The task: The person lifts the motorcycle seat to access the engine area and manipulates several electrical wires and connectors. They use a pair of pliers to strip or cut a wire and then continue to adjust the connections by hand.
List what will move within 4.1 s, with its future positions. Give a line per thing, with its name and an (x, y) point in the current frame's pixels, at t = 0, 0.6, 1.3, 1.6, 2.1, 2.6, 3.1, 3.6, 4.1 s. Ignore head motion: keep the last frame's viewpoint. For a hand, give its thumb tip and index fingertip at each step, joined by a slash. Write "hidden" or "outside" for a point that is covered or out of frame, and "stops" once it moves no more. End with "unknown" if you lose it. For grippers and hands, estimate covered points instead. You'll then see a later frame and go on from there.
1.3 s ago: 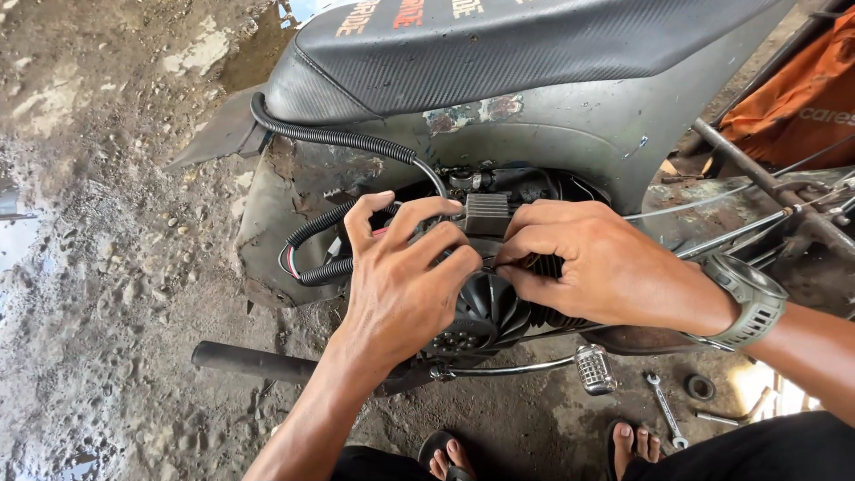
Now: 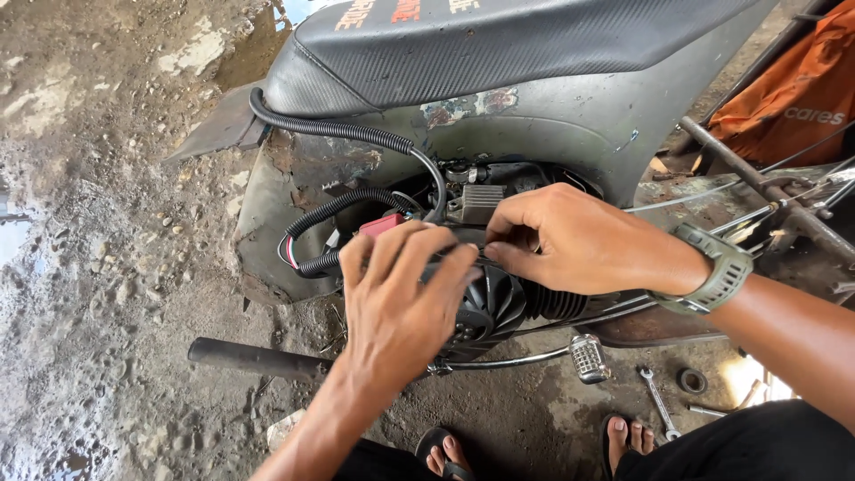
left hand: (483, 257)/(469, 253) (475, 256)/(495, 262) (470, 261)/(489, 272) (467, 262)/(484, 263) stops
right hand: (489, 252)/(494, 261) (496, 242)/(505, 258) (491, 245)/(500, 256) (500, 228)/(497, 238) (483, 238)/(507, 256) (495, 235)/(504, 243) (489, 247)/(501, 253) (491, 235)/(502, 242) (500, 250)/(502, 248)

